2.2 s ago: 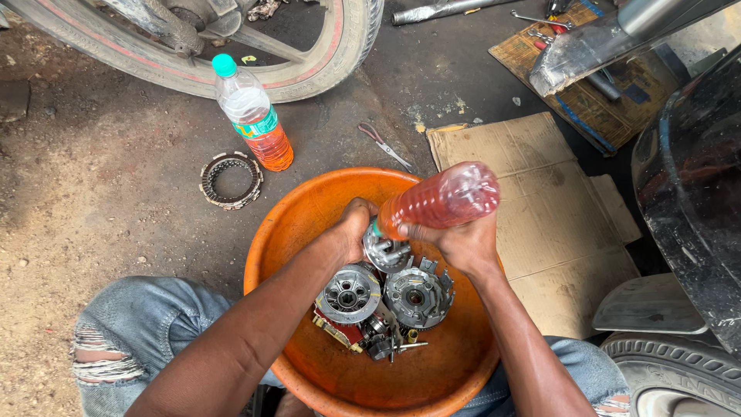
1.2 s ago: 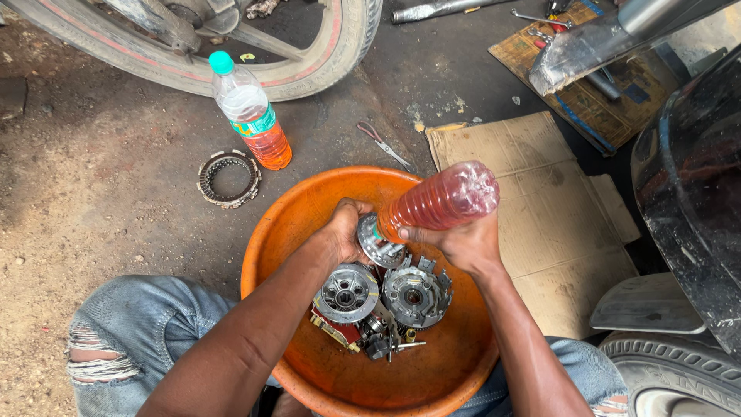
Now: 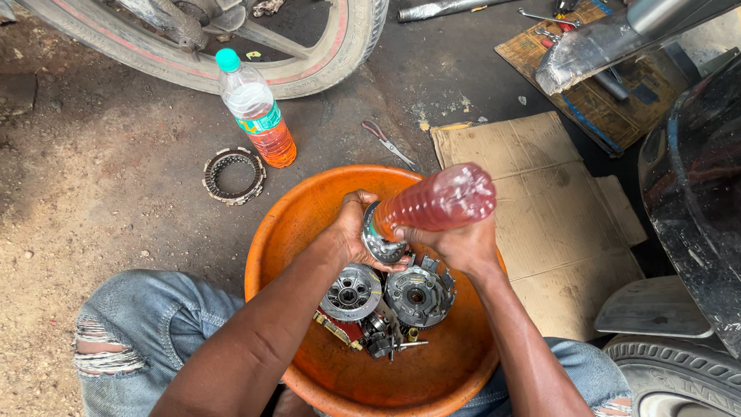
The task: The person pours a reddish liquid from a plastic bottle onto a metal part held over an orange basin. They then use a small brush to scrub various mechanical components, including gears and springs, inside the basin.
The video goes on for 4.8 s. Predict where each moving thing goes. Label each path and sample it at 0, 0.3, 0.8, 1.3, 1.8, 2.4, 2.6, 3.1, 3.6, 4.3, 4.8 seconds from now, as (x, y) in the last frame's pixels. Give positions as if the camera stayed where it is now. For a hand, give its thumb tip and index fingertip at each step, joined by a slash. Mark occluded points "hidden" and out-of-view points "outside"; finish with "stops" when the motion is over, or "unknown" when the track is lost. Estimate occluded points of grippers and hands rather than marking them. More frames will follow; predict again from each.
unlabelled plastic bottle of reddish liquid: (437, 203) (435, 205) (435, 210) (431, 213) (433, 210) (431, 212) (430, 211) (438, 202) (437, 207) (455, 197) (458, 195)
round silver pressure plate with posts: (381, 236) (381, 231) (377, 229) (377, 229) (379, 226) (378, 230) (382, 235) (386, 237) (377, 222) (368, 209) (372, 211)
left hand: (375, 195)/(408, 224) (382, 188)/(413, 230) (382, 186)/(409, 223) (382, 190)/(410, 224) (386, 184)/(408, 219) (380, 187)/(410, 220) (379, 192)/(411, 225) (381, 189)/(412, 224) (367, 184)/(401, 203) (331, 194)/(365, 187) (338, 195)/(369, 189)
right hand: (401, 233)/(422, 196) (401, 237)/(419, 202) (400, 243)/(422, 207) (398, 247)/(415, 214) (397, 242)/(418, 205) (397, 243)/(416, 205) (397, 241)/(418, 202) (403, 231)/(420, 195) (401, 240)/(420, 203) (417, 212)/(439, 196) (419, 208)/(440, 189)

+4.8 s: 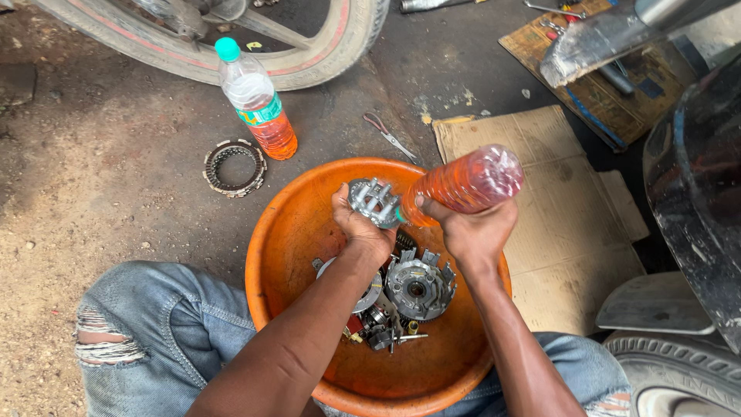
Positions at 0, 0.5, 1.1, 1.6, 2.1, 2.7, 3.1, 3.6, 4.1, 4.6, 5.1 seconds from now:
unlabelled plastic bottle of reddish liquid: (461, 185) (472, 179) (483, 175) (474, 183) (476, 184) (456, 191) (451, 193) (452, 192) (473, 188) (475, 185) (466, 183)
round silver pressure plate with posts: (375, 203) (383, 207) (391, 221) (384, 225) (390, 230) (387, 238) (392, 235) (388, 231) (385, 208) (396, 223) (393, 223)
left hand: (340, 187)/(371, 181) (351, 185)/(390, 182) (391, 182)/(411, 212) (386, 182)/(397, 210) (395, 194)/(400, 219) (393, 199)/(415, 230) (393, 190)/(414, 238) (398, 178)/(417, 228) (380, 167)/(387, 196) (388, 191)/(396, 216) (392, 189)/(399, 216)
right hand: (422, 199)/(443, 180) (434, 194)/(461, 171) (441, 193)/(478, 167) (433, 204)/(470, 170) (439, 197)/(474, 167) (417, 215)/(448, 180) (411, 219)/(435, 188) (413, 216)/(440, 183) (432, 211)/(466, 177) (437, 205)/(465, 178) (426, 201)/(463, 168)

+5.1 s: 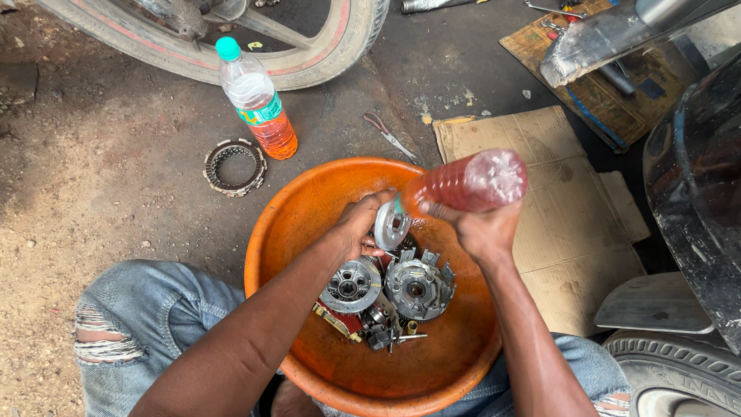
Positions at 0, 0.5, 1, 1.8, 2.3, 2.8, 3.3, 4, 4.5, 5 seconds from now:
unlabelled plastic bottle of reddish liquid: (465, 185) (482, 182) (476, 187) (475, 188) (484, 181) (481, 186) (477, 184) (473, 188) (447, 190) (449, 186)
round silver pressure plate with posts: (391, 224) (392, 219) (376, 216) (376, 218) (381, 214) (382, 214) (384, 216) (394, 217) (401, 224) (395, 232)
left hand: (391, 189)/(398, 217) (390, 234)/(391, 214) (392, 221)/(382, 212) (392, 220)/(377, 214) (387, 218)/(388, 213) (391, 206)/(389, 210) (395, 196)/(373, 208) (373, 187)/(395, 201) (390, 219)/(404, 205) (380, 203)/(399, 205)
right hand: (424, 202)/(463, 170) (444, 203)/(476, 172) (437, 209)/(471, 177) (439, 212)/(470, 178) (455, 196)/(482, 169) (475, 188)/(476, 176) (437, 206)/(467, 175) (431, 207)/(465, 175) (414, 216)/(437, 182) (409, 210)/(439, 176)

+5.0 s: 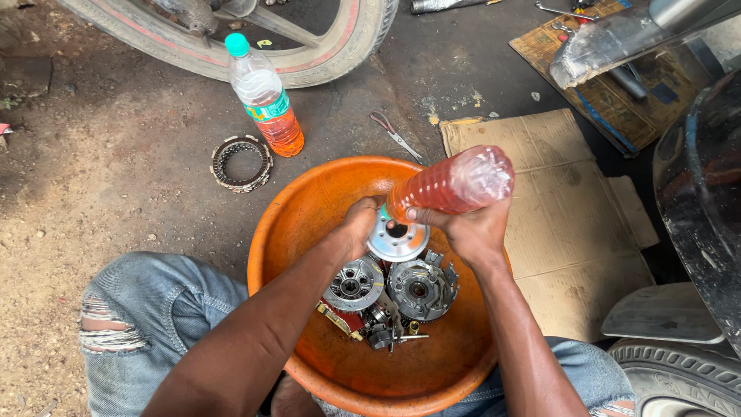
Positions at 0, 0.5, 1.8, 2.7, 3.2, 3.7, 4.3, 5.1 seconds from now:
unlabelled plastic bottle of reddish liquid: (452, 185) (472, 182) (442, 190) (470, 187) (472, 189) (479, 187) (488, 187) (500, 179)
round silver pressure plate with posts: (397, 232) (384, 222) (386, 216) (384, 227) (387, 238) (407, 246) (407, 220) (398, 215)
left hand: (383, 202)/(402, 204) (395, 209)/(392, 207) (378, 175)/(416, 197) (387, 194)/(402, 206) (396, 195)/(384, 216) (406, 220)/(414, 221) (390, 216)/(406, 197) (389, 201)/(393, 188)
right hand: (411, 209)/(441, 175) (433, 208)/(465, 170) (405, 220)/(429, 184) (431, 214)/(463, 178) (432, 212)/(473, 173) (438, 213)/(469, 181) (450, 210)/(483, 172) (482, 186)/(499, 171)

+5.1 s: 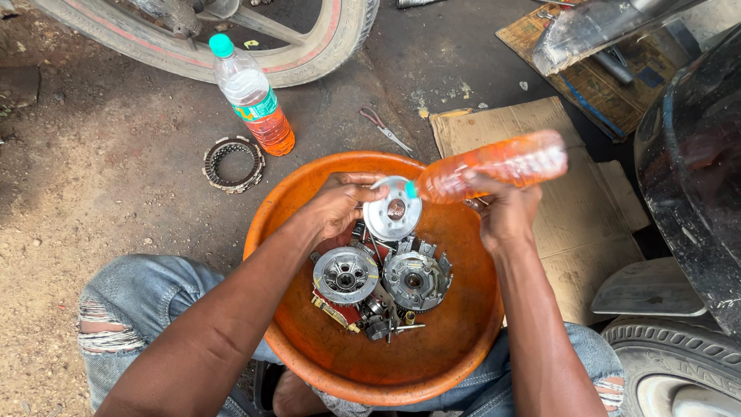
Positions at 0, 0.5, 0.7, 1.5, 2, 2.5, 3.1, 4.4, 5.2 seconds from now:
unlabelled plastic bottle of reddish liquid: (490, 168) (503, 172) (504, 173) (546, 164) (561, 168) (554, 171) (554, 169) (475, 112) (316, 128)
round silver pressure plate with posts: (393, 208) (379, 205) (385, 202) (399, 198) (492, 139) (517, 158) (435, 146) stops
left hand: (382, 195)/(386, 182) (365, 199)/(370, 181) (365, 197)/(370, 181) (372, 191)/(375, 174) (464, 139)/(462, 133) (487, 153)/(481, 154) (459, 143)/(455, 144) (367, 154)/(371, 157) (320, 196)/(323, 195)
right hand: (472, 176)/(488, 160) (514, 157)/(497, 161) (516, 159)/(499, 161) (581, 143)/(542, 152) (585, 157)/(545, 161) (575, 163)/(538, 170) (573, 161)/(541, 164) (494, 93)/(466, 110) (330, 104)/(309, 126)

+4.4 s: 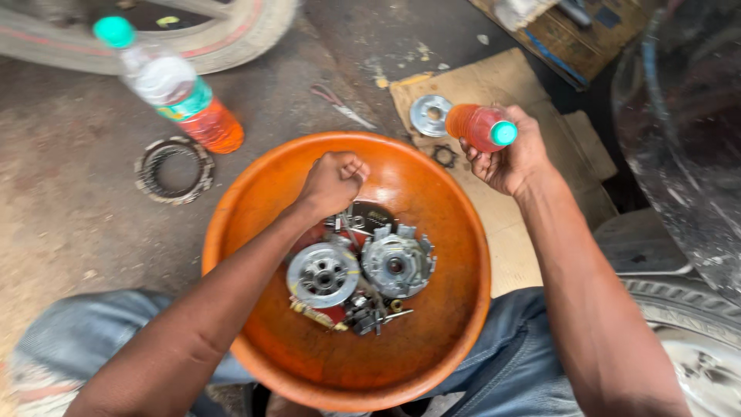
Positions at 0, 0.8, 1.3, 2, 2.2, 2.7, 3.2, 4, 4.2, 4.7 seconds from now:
unlabelled plastic bottle of reddish liquid: (478, 126) (291, 148) (293, 152) (299, 150) stops
round grey clutch hub with holes: (323, 275) (323, 275) (323, 275) (313, 321) (313, 329) (308, 333) (297, 320) stops
grey slotted clutch basket: (397, 263) (397, 263) (397, 263) (385, 310) (386, 334) (373, 338) (364, 334) stops
small dark coil spring: hidden hidden hidden hidden hidden hidden hidden hidden (336, 257) (306, 231)
left hand: (360, 175)/(365, 177) (312, 225)/(314, 224) (318, 227)/(320, 227) (337, 344)/(347, 288) (324, 355)/(303, 325) (318, 358)/(324, 320) (335, 272)/(327, 257) (345, 239)/(347, 243) (325, 240)/(329, 241) (307, 219)/(318, 225)
right hand: (499, 106)/(467, 124) (315, 120)/(291, 145) (321, 120)/(310, 140) (393, 278)/(393, 265) (417, 298)/(402, 282) (421, 323)/(419, 299) (407, 280)/(402, 260) (349, 254)/(350, 237) (336, 272)/(350, 251) (403, 250)/(400, 238)

